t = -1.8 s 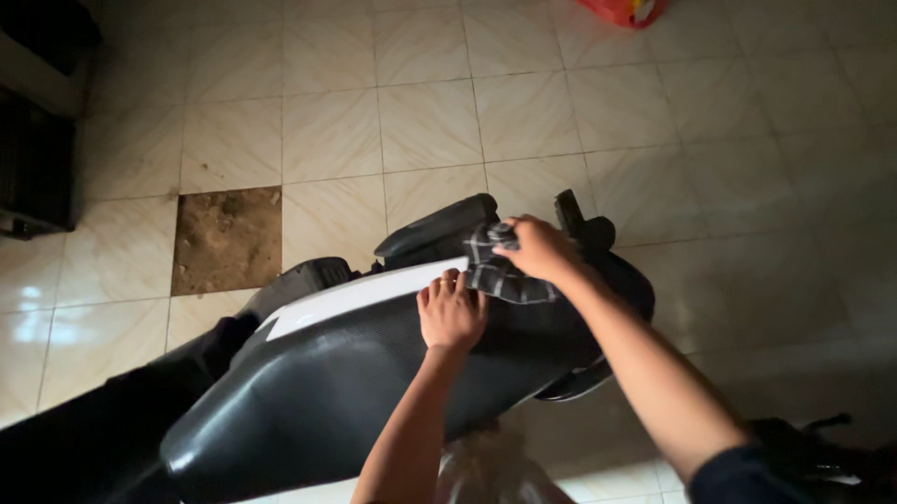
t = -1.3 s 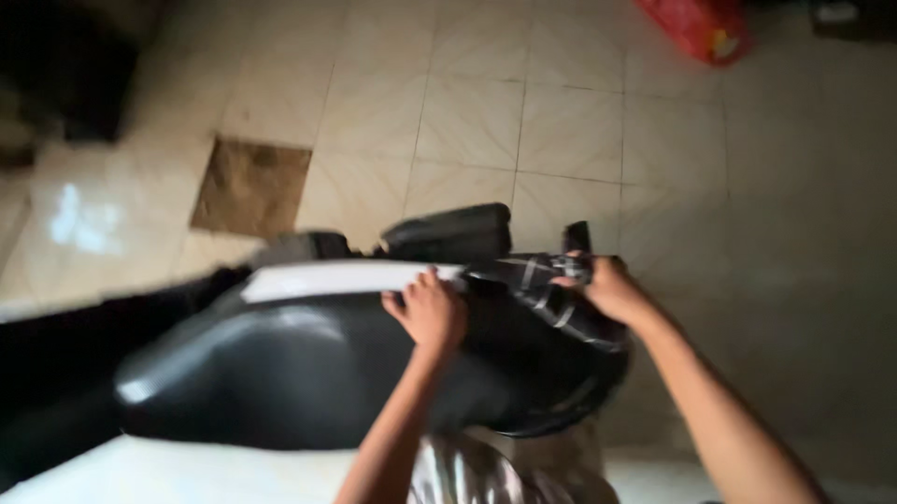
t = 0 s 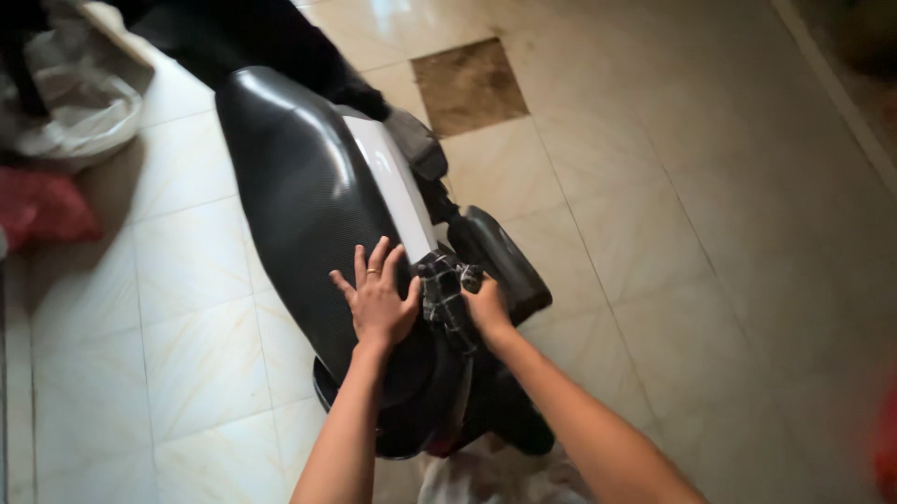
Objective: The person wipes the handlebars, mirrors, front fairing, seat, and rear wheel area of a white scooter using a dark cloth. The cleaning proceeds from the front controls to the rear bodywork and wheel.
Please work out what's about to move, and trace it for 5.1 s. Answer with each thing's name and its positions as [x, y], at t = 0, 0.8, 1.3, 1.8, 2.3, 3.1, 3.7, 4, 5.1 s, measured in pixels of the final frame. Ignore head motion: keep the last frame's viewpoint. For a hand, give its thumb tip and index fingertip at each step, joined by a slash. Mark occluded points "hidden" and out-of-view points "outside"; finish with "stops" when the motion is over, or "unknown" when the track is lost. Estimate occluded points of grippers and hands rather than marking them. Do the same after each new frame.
dark checkered cloth: [448, 291] [448, 228] [425, 173] [434, 183] [386, 120] [413, 152] [401, 130] [392, 130] [426, 171]
left hand: [417, 281]/[398, 249] [424, 218]/[390, 199] [419, 208]/[373, 188] [388, 161]/[357, 160] [348, 126]/[317, 136] [344, 132]/[315, 142] [344, 128]/[312, 139] stops
right hand: [458, 284]/[463, 278] [453, 222]/[451, 224] [425, 160]/[421, 169] [433, 175]/[442, 151] [384, 106]/[386, 113] [416, 138]/[405, 156] [396, 121]/[388, 130] [391, 124]/[384, 138] [425, 172]/[423, 156]

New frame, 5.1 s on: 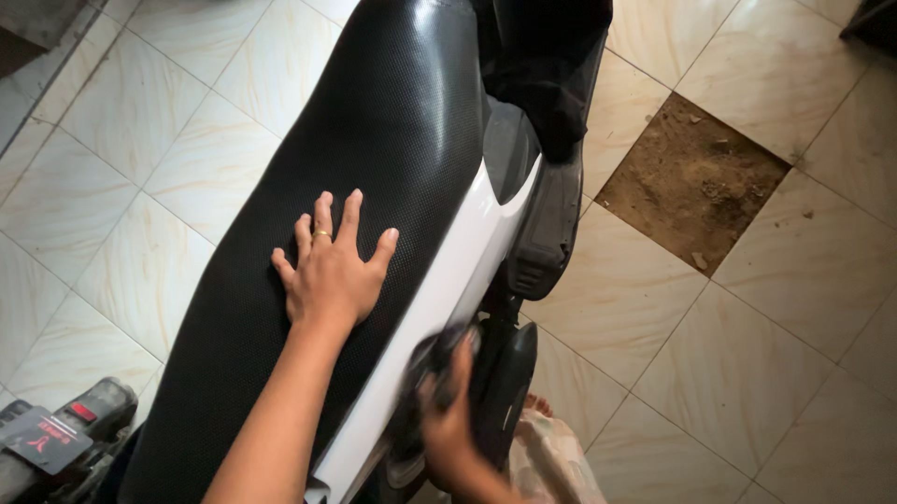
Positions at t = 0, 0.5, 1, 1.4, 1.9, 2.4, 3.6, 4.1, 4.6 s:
dark checkered cloth: [435, 371] [497, 221] [446, 283] [460, 240] [416, 376] [423, 328] [403, 339] [387, 376] [389, 379]
left hand: [393, 235]/[354, 193] [389, 239]/[351, 198] [394, 238]/[355, 198] [388, 239]/[347, 198] [381, 241]/[337, 205] [358, 292]/[340, 247] [328, 319]/[303, 267] [324, 324]/[301, 270] [326, 326]/[302, 273]
right hand: [425, 380]/[464, 336] [504, 202]/[525, 177] [461, 297]/[474, 244] [478, 254]/[473, 199] [414, 442]/[378, 400] [429, 321]/[438, 285] [389, 350]/[425, 285] [374, 386]/[405, 316] [379, 377]/[408, 314]

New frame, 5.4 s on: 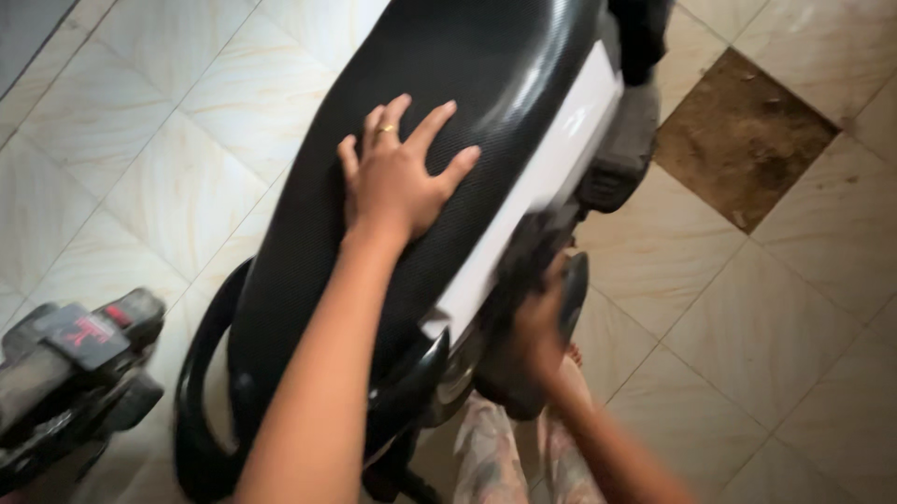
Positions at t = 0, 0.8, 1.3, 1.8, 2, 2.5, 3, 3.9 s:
dark checkered cloth: [530, 259] [502, 263] [588, 182] [566, 204] [590, 169] [600, 126] [545, 123] [449, 253]
left hand: [474, 156]/[447, 107] [473, 150]/[451, 101] [467, 162]/[445, 116] [464, 168]/[442, 123] [465, 164]/[441, 121] [458, 168]/[433, 122] [452, 161]/[418, 115] [264, 329]/[251, 308]
right hand: [532, 267]/[534, 234] [505, 265]/[549, 229] [603, 143]/[618, 135] [569, 198]/[592, 172] [614, 158]/[575, 152] [616, 105]/[604, 92] [554, 108]/[568, 73] [461, 237]/[467, 208]

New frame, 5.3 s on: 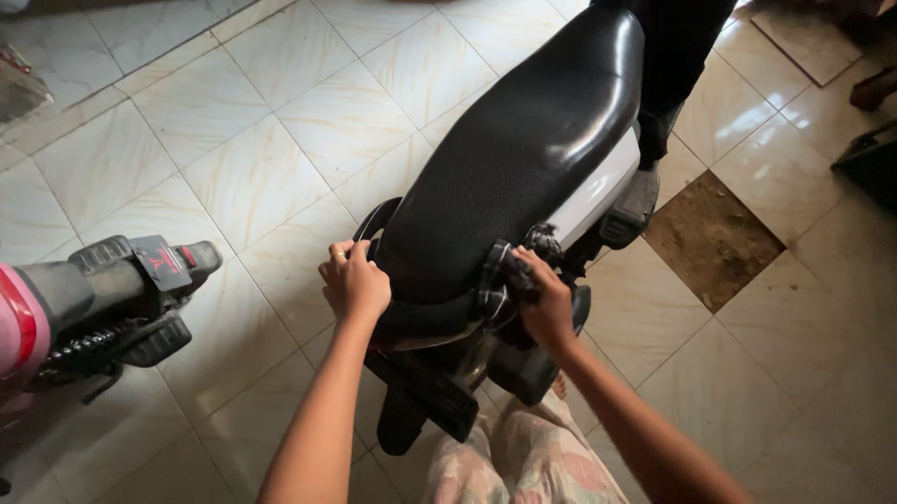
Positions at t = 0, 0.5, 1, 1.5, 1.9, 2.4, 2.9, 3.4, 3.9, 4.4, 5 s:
dark checkered cloth: [513, 273] [505, 273] [473, 302] [554, 262] [622, 204] [617, 227] [619, 220] [619, 219] [604, 242] [627, 223] [547, 338]
left hand: [373, 266]/[367, 246] [370, 268]/[372, 249] [403, 260]/[408, 244] [525, 210]/[526, 191] [594, 157]/[592, 126] [607, 158]/[599, 125] [606, 156]/[600, 121] [605, 156]/[599, 124] [606, 156]/[601, 121] [606, 158]/[600, 124] [625, 138]/[624, 106]
right hand: [518, 283]/[515, 250] [507, 301]/[492, 271] [466, 346]/[442, 316] [552, 263]/[579, 234] [629, 191]/[660, 193] [633, 211]/[618, 211] [624, 199]/[619, 199] [620, 206]/[619, 205] [615, 242]/[618, 220] [642, 222]/[635, 203] [554, 354]/[547, 332]

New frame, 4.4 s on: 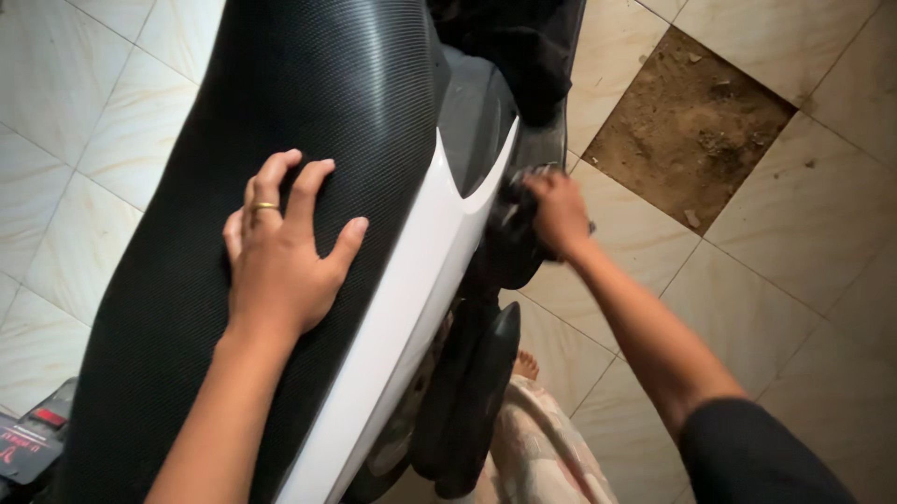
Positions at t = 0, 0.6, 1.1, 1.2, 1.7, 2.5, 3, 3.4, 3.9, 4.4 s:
dark checkered cloth: [521, 210] [463, 380] [474, 437] [479, 407] [467, 486] [494, 412] [498, 404] [484, 441] [475, 480] [466, 484]
left hand: [359, 227]/[325, 165] [345, 214]/[310, 151] [371, 379]/[341, 323] [429, 418]/[414, 369] [451, 445]/[446, 424] [438, 462]/[421, 433] [439, 465]/[422, 437] [432, 472]/[419, 448] [436, 482]/[424, 459] [447, 492]/[416, 454]
right hand: [543, 201]/[525, 175] [475, 399]/[461, 373] [472, 451]/[450, 427] [486, 423]/[474, 388] outside/[464, 472] [504, 418]/[493, 387] [494, 433]/[476, 399] [495, 442]/[495, 412] [476, 471]/[466, 466] [461, 481]/[482, 463]

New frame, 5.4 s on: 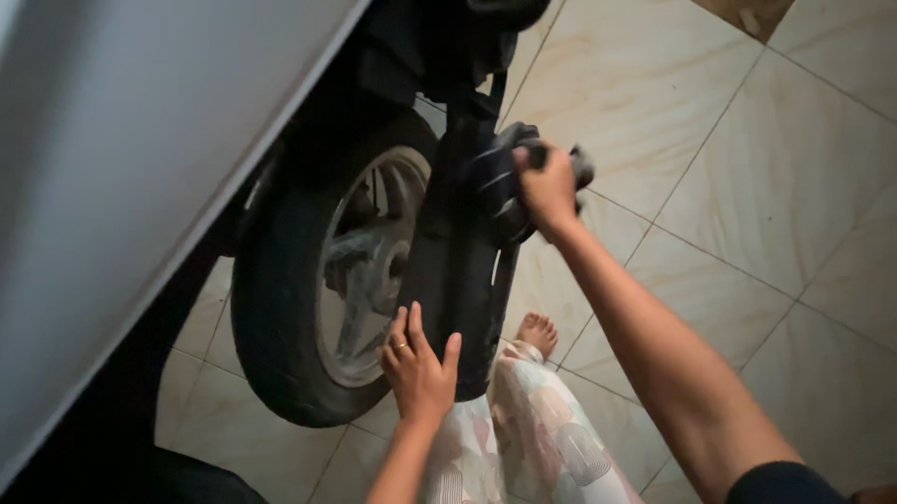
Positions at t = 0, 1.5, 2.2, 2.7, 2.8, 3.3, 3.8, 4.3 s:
dark checkered cloth: [514, 179] [414, 331] [416, 350] [454, 254] [439, 319] [504, 215] [501, 217] [531, 286]
left hand: [456, 337]/[412, 305] [361, 387]/[361, 369] [362, 389]/[362, 369] [369, 374]/[367, 354] [368, 375]/[366, 356] [417, 342]/[403, 319] [442, 328]/[421, 302] [479, 321]/[457, 287]
right hand: [517, 154]/[521, 149] [404, 363]/[387, 347] [413, 397]/[388, 387] [471, 290]/[449, 266] [450, 379]/[427, 354] [519, 218]/[521, 196] [514, 267]/[507, 228] [523, 301]/[539, 298]

